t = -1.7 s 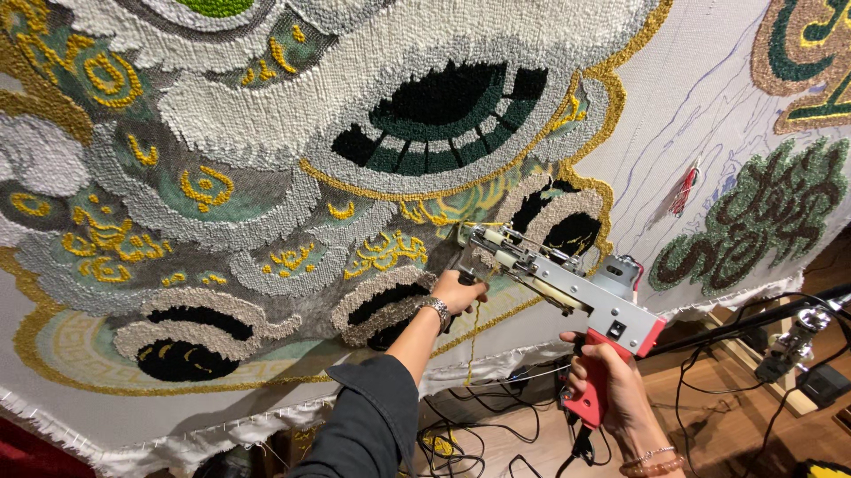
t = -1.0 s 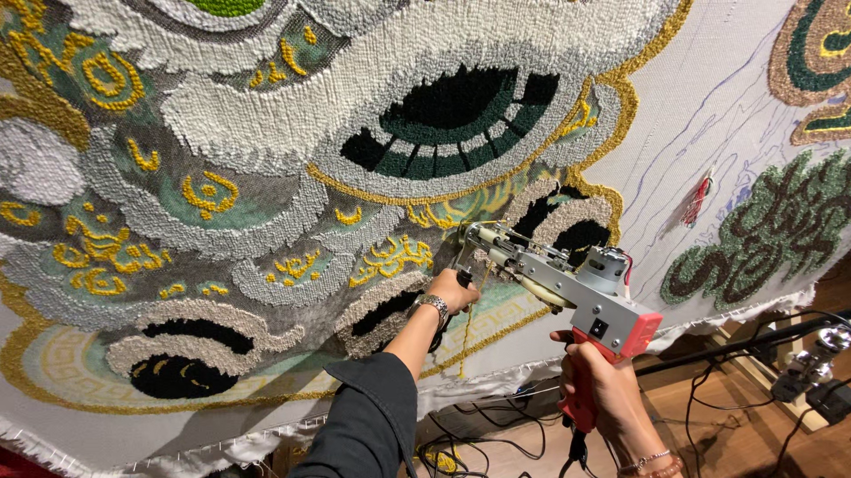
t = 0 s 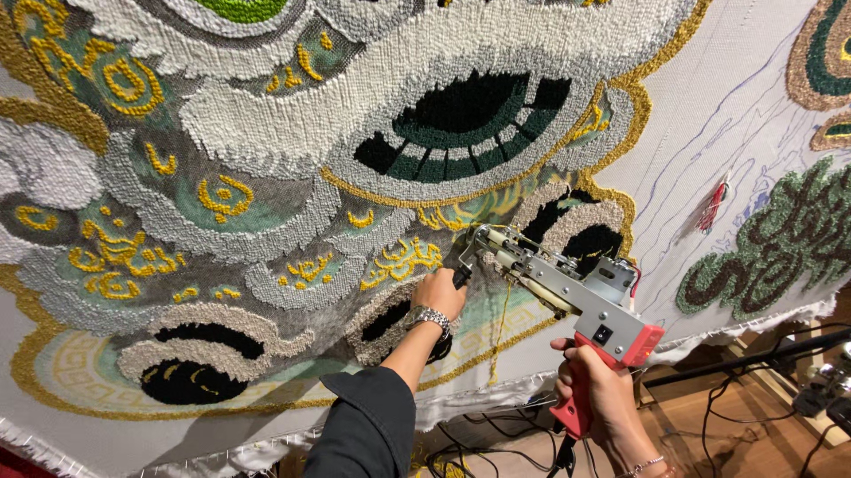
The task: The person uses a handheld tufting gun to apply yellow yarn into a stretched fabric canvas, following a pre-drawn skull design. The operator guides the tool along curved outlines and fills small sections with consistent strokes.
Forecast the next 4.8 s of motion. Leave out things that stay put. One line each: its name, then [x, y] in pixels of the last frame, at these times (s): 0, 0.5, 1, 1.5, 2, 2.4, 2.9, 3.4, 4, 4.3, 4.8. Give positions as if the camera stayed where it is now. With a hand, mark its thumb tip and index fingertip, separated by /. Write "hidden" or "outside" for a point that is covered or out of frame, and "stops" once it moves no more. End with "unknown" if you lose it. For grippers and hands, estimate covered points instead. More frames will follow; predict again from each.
tufting gun with red handle: [577, 297] [578, 297] [579, 298] [577, 296] [577, 295] [579, 292] [580, 291] [582, 290] [588, 294] [615, 306] [643, 334]
strand of yellow yarn: [484, 226] [483, 224] [487, 225] [490, 223] [491, 217] [496, 211] [498, 209] [500, 205] [499, 205] [494, 225] [497, 236]
left hand: [466, 289]/[455, 286] [465, 287]/[455, 284] [465, 285]/[455, 283] [467, 287]/[457, 283] [467, 284]/[458, 279] [471, 282]/[462, 279] [472, 277]/[463, 272] [472, 273]/[465, 268] [479, 274]/[471, 269] [516, 293]/[485, 277] [483, 263]/[468, 258]
right hand: [573, 352]/[558, 351] [574, 353]/[557, 351] [575, 355]/[561, 354] [573, 355]/[564, 355] [573, 353]/[562, 352] [571, 352]/[561, 349] [575, 351]/[567, 346] [576, 349]/[567, 345] [582, 353]/[573, 341] [634, 373]/[618, 368] [662, 410]/[639, 396]

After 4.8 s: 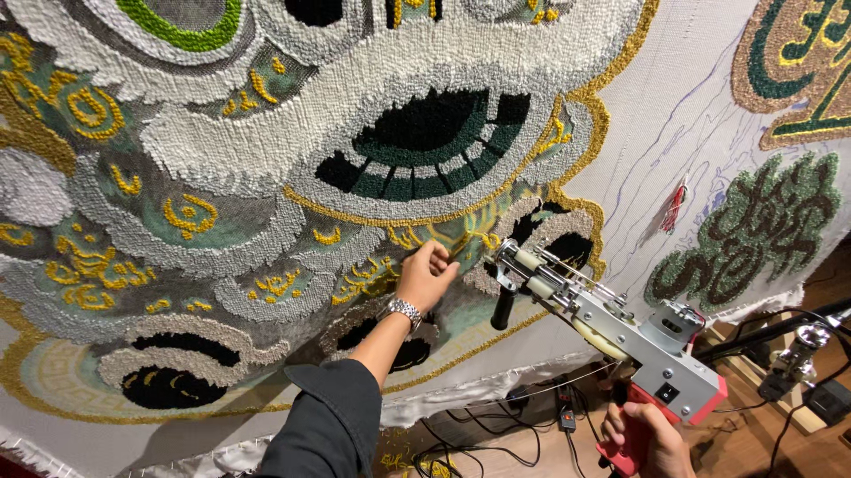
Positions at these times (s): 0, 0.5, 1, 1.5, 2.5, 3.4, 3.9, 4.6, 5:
tufting gun with red handle: [614, 332] [614, 328] [618, 332] [611, 330] [612, 325] [614, 332] [631, 327] [636, 325] [661, 330]
strand of yellow yarn: [472, 238] [487, 232] [493, 230] [495, 230] [502, 252] [494, 248] [507, 240] [496, 252] [525, 251]
left hand: [459, 265]/[445, 260] [473, 229]/[473, 227] [483, 242]/[487, 217] [488, 234]/[486, 227] [507, 281]/[503, 280] [515, 306]/[492, 314] [528, 298]/[505, 314] [523, 310]/[512, 324] [546, 307]/[536, 319]
right hand: [632, 405]/[611, 392] [624, 405]/[617, 428] [631, 412]/[622, 423] [617, 408]/[608, 425] [626, 402]/[594, 385] [628, 413]/[595, 392] [643, 405]/[639, 415] [653, 380]/[657, 376] [678, 386]/[657, 391]

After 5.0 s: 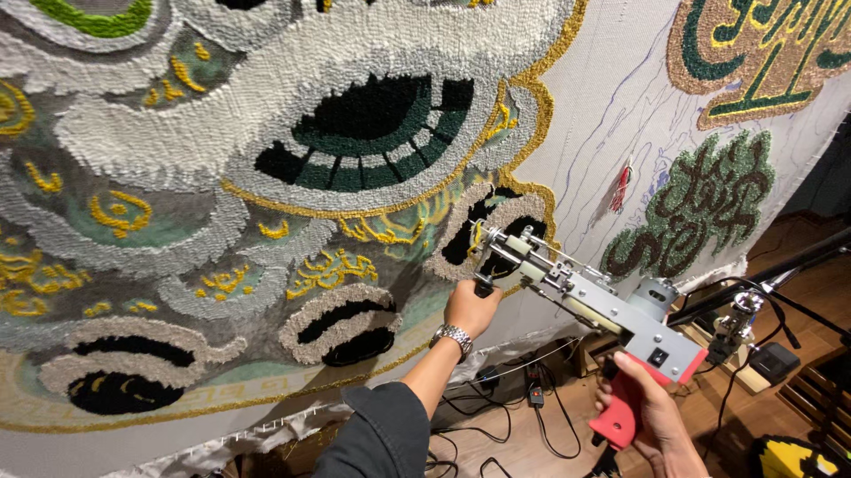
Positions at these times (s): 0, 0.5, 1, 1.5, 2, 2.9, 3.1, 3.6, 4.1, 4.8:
tufting gun with red handle: [605, 305] [616, 285] [617, 280] [617, 275] [586, 255] [566, 246] [566, 246] [566, 248] [570, 251] [589, 255]
strand of yellow yarn: [476, 236] [495, 221] [495, 220] [495, 216] [483, 190] [477, 182] [475, 180] [476, 181] [480, 181] [485, 186]
left hand: [498, 290]/[490, 303] [513, 274]/[504, 283] [514, 271]/[505, 283] [514, 268]/[506, 279] [499, 248]/[484, 259] [479, 236]/[474, 253] [480, 235]/[474, 252] [480, 235]/[475, 252] [482, 237]/[477, 254] [503, 245]/[491, 258]
right hand: [621, 357]/[603, 364] [632, 332]/[609, 341] [632, 324]/[613, 333] [630, 321]/[610, 329] [593, 294]/[600, 304] [567, 286]/[572, 299] [565, 284]/[570, 298] [566, 289]/[572, 301] [569, 288]/[578, 306] [597, 302]/[589, 307]

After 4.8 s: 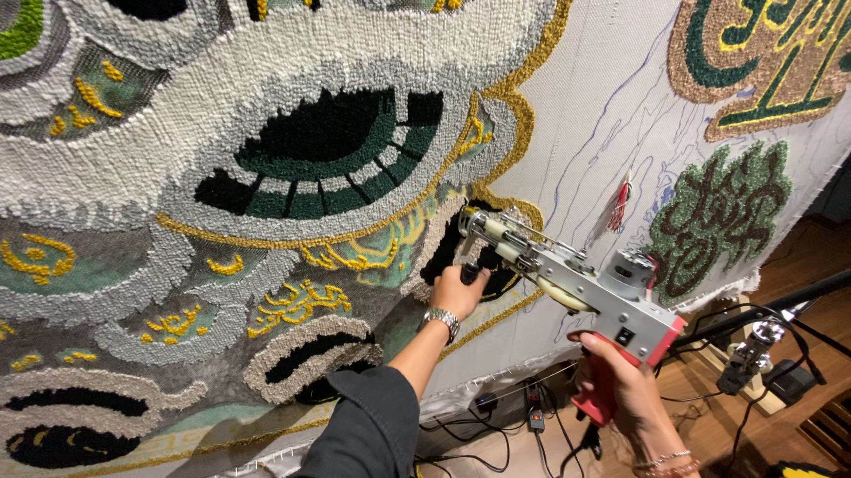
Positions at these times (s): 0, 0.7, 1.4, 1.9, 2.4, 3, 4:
tufting gun with red handle: [581, 285] [627, 313] [633, 313] [665, 326] [664, 331] [644, 325] [642, 329]
strand of yellow yarn: [467, 208] [482, 228] [491, 231] [506, 229] [520, 237] [499, 233] [491, 229]
left hand: [489, 271]/[477, 285] [517, 299]/[502, 306] [475, 229]/[481, 230] [496, 232]/[500, 232] [518, 236]/[507, 235] [500, 232]/[476, 213] [492, 212]/[490, 210]
right hand: [589, 341]/[581, 346] [647, 370]/[644, 381] [655, 374]/[640, 384] [689, 390]/[681, 400] [682, 392]/[676, 414] [659, 387]/[660, 391] [662, 391]/[660, 401]

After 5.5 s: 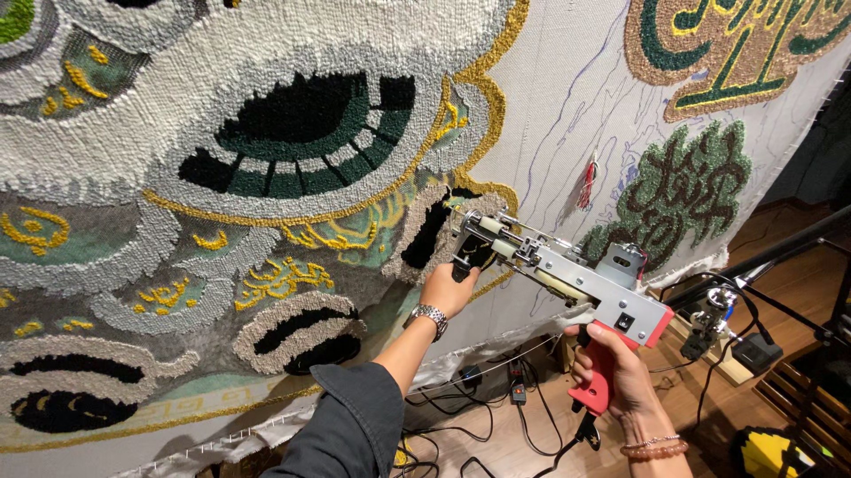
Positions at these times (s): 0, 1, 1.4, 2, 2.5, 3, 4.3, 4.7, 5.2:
tufting gun with red handle: [578, 279] [533, 251] [545, 257] [622, 299] [599, 292] [592, 289] [585, 279] [577, 270] [573, 268]
strand of yellow yarn: [457, 208] [440, 185] [441, 188] [468, 232] [462, 222] [459, 226] [456, 216] [453, 210] [451, 210]
left hand: [477, 271]/[468, 281] [451, 243]/[440, 256] [461, 251]/[444, 265] [437, 226]/[456, 218] [450, 224]/[463, 221] [447, 227]/[455, 231] [484, 279]/[476, 287] [477, 272]/[469, 287] [474, 271]/[464, 286]
right hand: [595, 329]/[569, 334] [536, 299]/[531, 304] [552, 304]/[542, 311] [654, 360]/[633, 353] [638, 345]/[598, 352] [631, 342]/[593, 350] [609, 330]/[578, 334] [598, 319]/[569, 323] [592, 317]/[564, 321]

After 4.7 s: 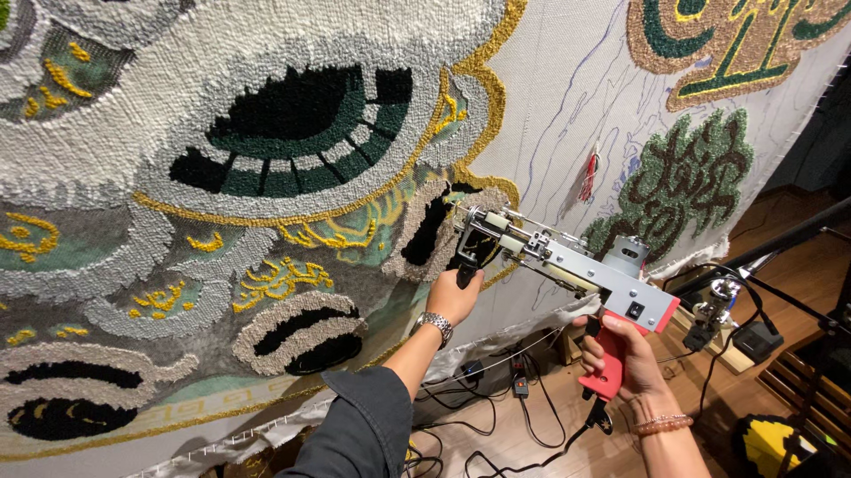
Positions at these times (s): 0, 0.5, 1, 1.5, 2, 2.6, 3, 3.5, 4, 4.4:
tufting gun with red handle: [585, 270] [581, 267] [555, 257] [534, 246] [534, 248] [534, 249] [536, 251] [539, 254] [599, 277] [628, 288]
strand of yellow yarn: [456, 210] [454, 209] [444, 197] [439, 183] [440, 181] [437, 179] [438, 180] [440, 182] [455, 207] [467, 206]
left hand: [482, 273]/[474, 288] [479, 272]/[469, 286] [460, 257]/[451, 274] [442, 247]/[436, 254] [438, 249]/[434, 257] [437, 247]/[434, 258] [441, 246]/[438, 254] [444, 247]/[439, 255] [489, 272]/[482, 284] [491, 252]/[497, 263]
right hand: [608, 319]/[578, 323] [602, 318]/[573, 321] [564, 305]/[548, 309] [534, 293]/[527, 304] [530, 295]/[525, 306] [530, 297]/[527, 309] [535, 301]/[527, 309] [539, 304]/[524, 306] [624, 332]/[595, 333] [656, 353]/[642, 352]

